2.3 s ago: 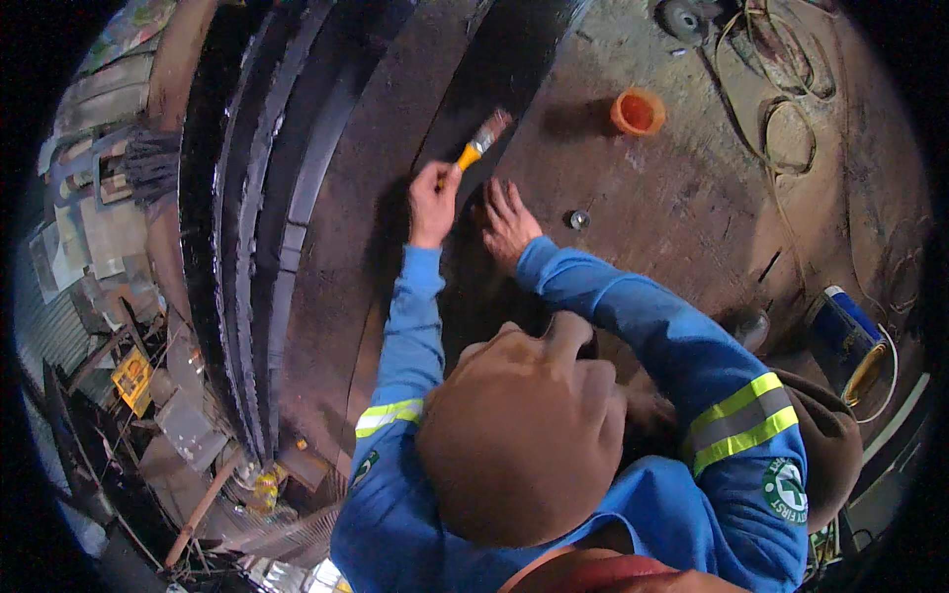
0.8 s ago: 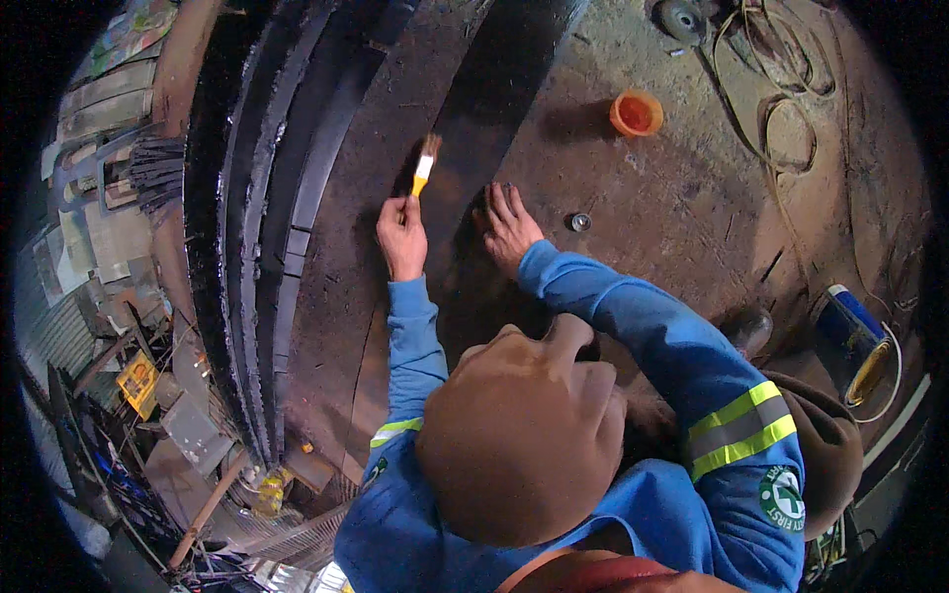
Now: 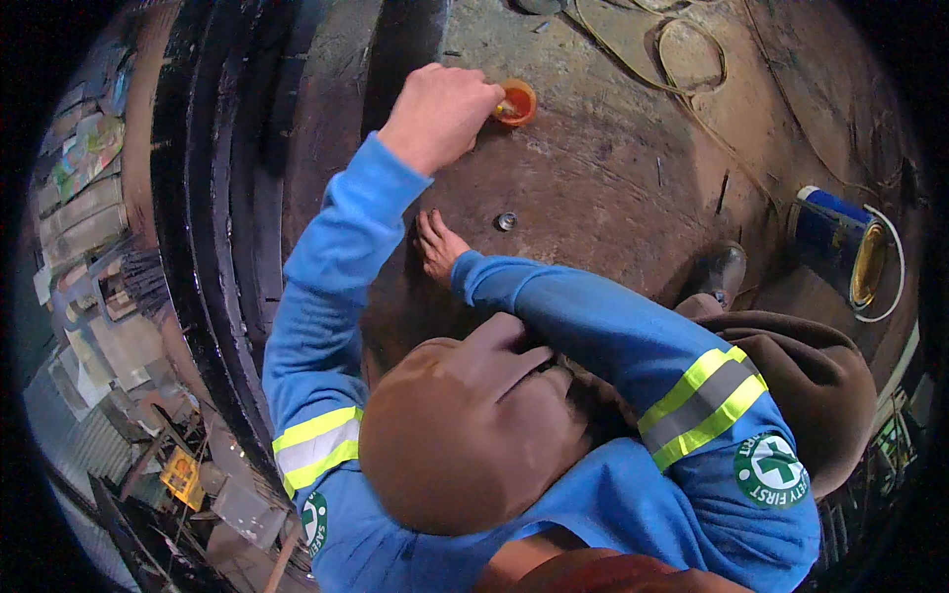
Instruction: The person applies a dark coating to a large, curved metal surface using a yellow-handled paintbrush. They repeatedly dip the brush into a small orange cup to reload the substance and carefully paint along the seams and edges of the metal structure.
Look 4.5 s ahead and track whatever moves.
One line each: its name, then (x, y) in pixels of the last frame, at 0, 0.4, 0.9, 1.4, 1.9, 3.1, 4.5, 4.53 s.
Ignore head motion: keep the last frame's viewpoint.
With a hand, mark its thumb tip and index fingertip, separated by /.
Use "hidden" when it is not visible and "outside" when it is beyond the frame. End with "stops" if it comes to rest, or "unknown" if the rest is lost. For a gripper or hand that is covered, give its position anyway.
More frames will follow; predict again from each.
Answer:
yellow-handled paintbrush: (504, 108) (494, 126) (469, 142) (444, 159) (280, 183) (388, 181) (397, 226) (384, 227)
small orange cup: (515, 102) (503, 120) (483, 139) (484, 150) stops
left hand: (472, 107)/(481, 100) (472, 115)/(474, 108) (456, 144)/(459, 133) (414, 170)/(414, 163) (258, 239)/(266, 203) (378, 209)/(378, 206) (392, 260)/(386, 253) (387, 253)/(380, 246)
right hand: (424, 264)/(416, 236) (431, 270)/(421, 246) (426, 272)/(423, 249) (434, 266)/(427, 240) (437, 269)/(426, 245) (439, 287)/(435, 270) (437, 299)/(431, 276) (437, 298)/(432, 274)

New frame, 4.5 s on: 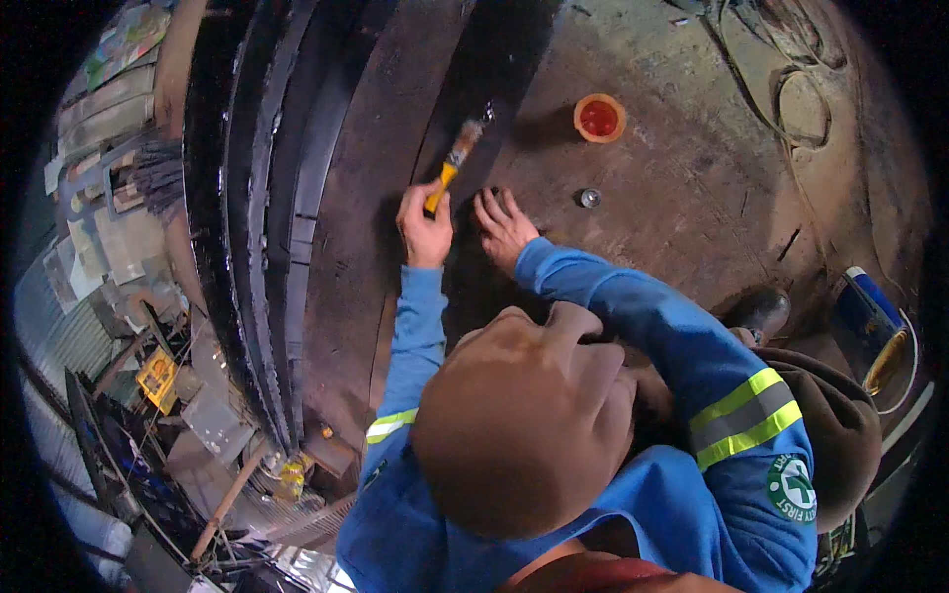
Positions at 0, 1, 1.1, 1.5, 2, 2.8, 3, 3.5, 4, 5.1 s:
yellow-handled paintbrush: (454, 160) (482, 131) (484, 137) (482, 134) (468, 131) (436, 156) (439, 160) (443, 153) (474, 131) (441, 170)
left hand: (449, 188)/(444, 179) (468, 170)/(460, 158) (470, 173)/(464, 161) (469, 173)/(464, 160) (459, 169)/(451, 158) (430, 183)/(429, 181) (435, 179)/(433, 182) (445, 175)/(442, 176) (460, 156)/(456, 158) (437, 198)/(435, 200)
right hand: (484, 247)/(483, 221) (474, 244)/(473, 213) (474, 243)/(473, 213) (474, 243)/(473, 205) (477, 245)/(475, 207) (483, 243)/(481, 214) (483, 244)/(479, 207) (488, 249)/(485, 218) (485, 246)/(483, 216) (463, 271)/(455, 238)

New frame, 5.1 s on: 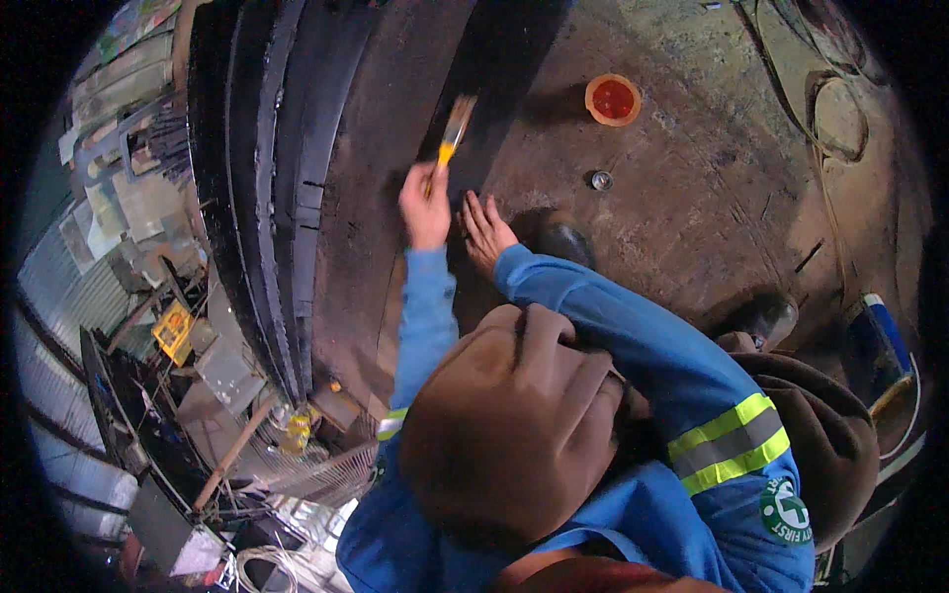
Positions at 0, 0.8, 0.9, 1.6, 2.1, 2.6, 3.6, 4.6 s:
yellow-handled paintbrush: (449, 142) (484, 137) (472, 164) (447, 107) (445, 135) (548, 107) (548, 153) (504, 162)
small orange cup: (612, 101) (612, 101) (612, 101) (612, 101) (612, 101) (612, 101) (562, 152) (538, 168)
left hand: (444, 170)/(442, 172) (465, 172)/(458, 173) (460, 181)/(454, 182) (439, 137)/(433, 125) (441, 162)/(436, 150) (494, 124)/(510, 106) (513, 145)/(535, 132) (480, 167)/(476, 151)
right hand: (470, 243)/(463, 210) (459, 240)/(460, 212) (460, 232)/(460, 202) (468, 225)/(473, 196) (465, 228)/(472, 197) stops

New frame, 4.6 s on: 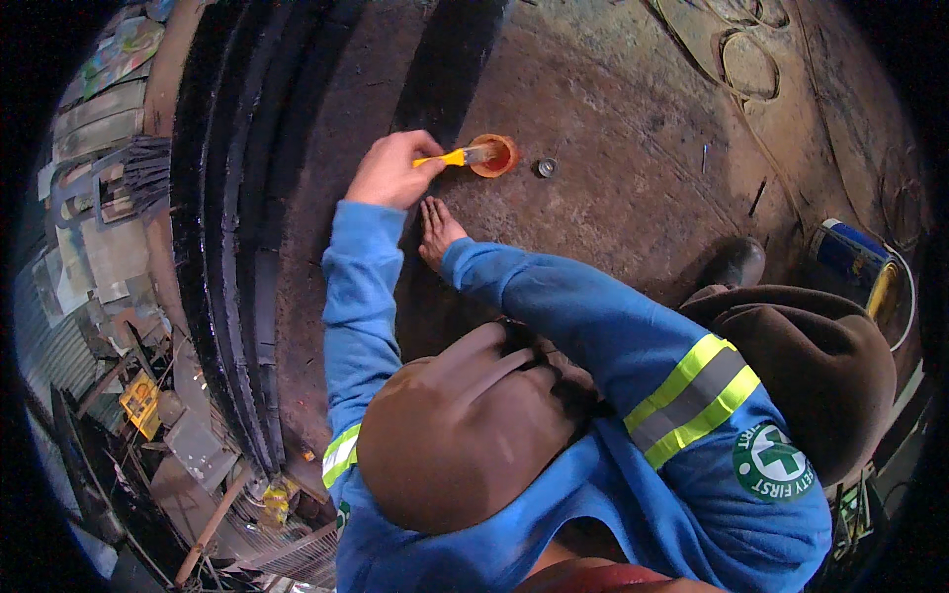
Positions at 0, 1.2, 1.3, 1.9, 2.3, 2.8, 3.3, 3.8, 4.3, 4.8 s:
yellow-handled paintbrush: (460, 157) (303, 210) (381, 195) (384, 197) (386, 195) (391, 176) (388, 175) (425, 163) (419, 175) (431, 154)
left hand: (438, 163)/(433, 151) (292, 270)/(291, 239) (357, 241)/(357, 221) (383, 223)/(379, 219) (387, 215)/(378, 206) (390, 199)/(381, 191) (392, 206)/(382, 196) (412, 192)/(405, 180) (416, 199)/(410, 185) (424, 189)/(417, 175)
right hand: (419, 249)/(423, 215) (428, 267)/(428, 239) (425, 268)/(424, 242) (424, 265)/(423, 240) (434, 270)/(433, 245) (439, 274)/(436, 250) (433, 271)/(423, 248) (429, 276)/(425, 247) (435, 275)/(431, 246) (439, 272)/(430, 245)

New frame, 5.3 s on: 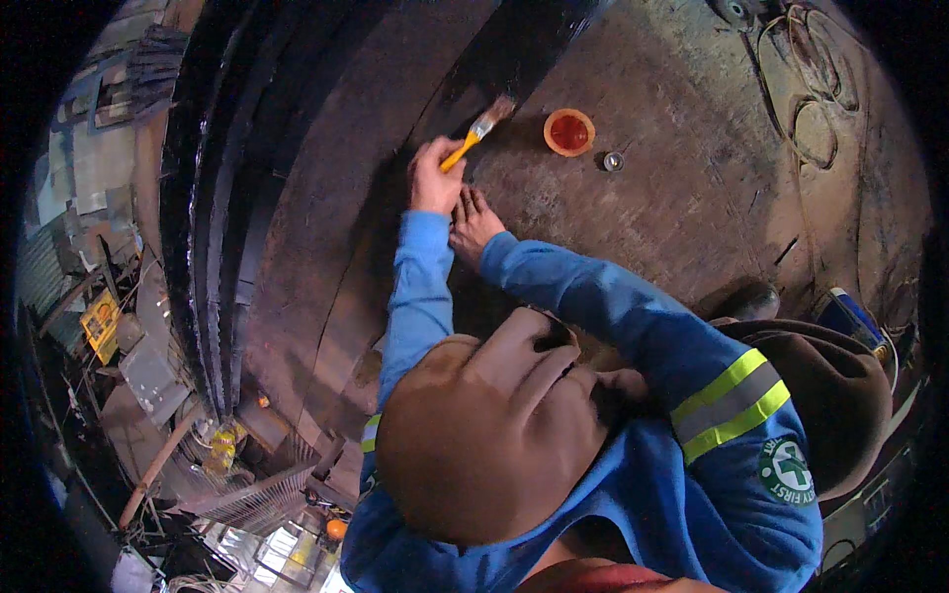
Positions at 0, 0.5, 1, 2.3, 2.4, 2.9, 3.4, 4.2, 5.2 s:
yellow-handled paintbrush: (477, 132) (460, 119) (420, 156) (450, 180) (439, 164) (481, 124) (475, 147) (439, 141) (453, 130)
left hand: (457, 167)/(452, 154) (439, 150)/(437, 143) (420, 172)/(418, 171) (435, 194)/(432, 193) (429, 185)/(424, 184) (462, 149)/(456, 146) (459, 171)/(455, 171) (432, 175)/(424, 163) (450, 147)/(444, 138)

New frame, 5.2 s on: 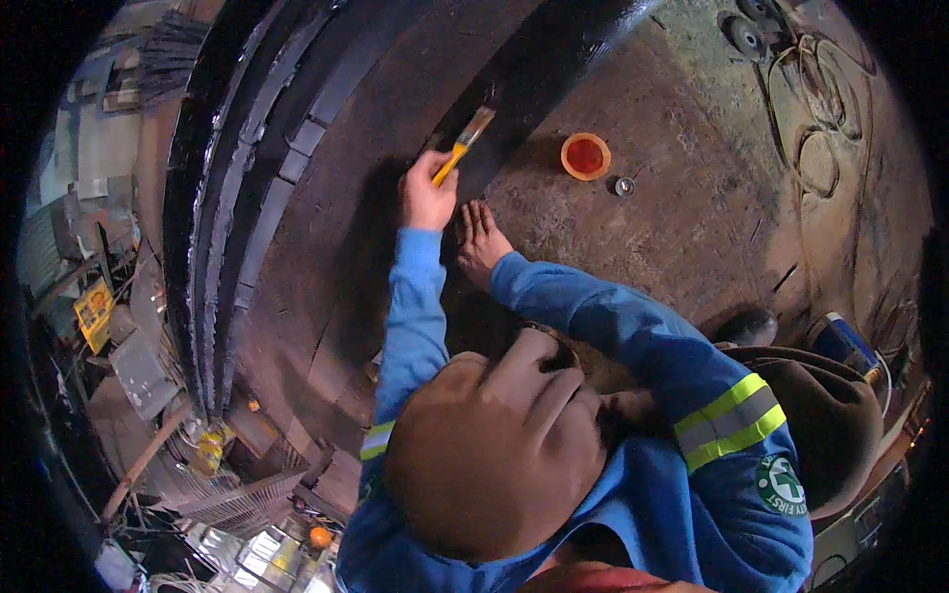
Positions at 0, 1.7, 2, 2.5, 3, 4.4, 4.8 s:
yellow-handled paintbrush: (463, 144) (568, 151) (566, 153) (571, 157) (522, 161) (416, 191) (410, 193)
left hand: (458, 160)/(453, 151) (545, 163)/(550, 152) (550, 162)/(551, 150) (556, 167)/(555, 151) (491, 172)/(499, 168) (409, 214)/(402, 205) (407, 214)/(399, 207)
right hand: (460, 256)/(466, 218) (436, 237)/(419, 227) (431, 233)/(423, 211) (450, 259)/(452, 234) (453, 253)/(457, 223) stops

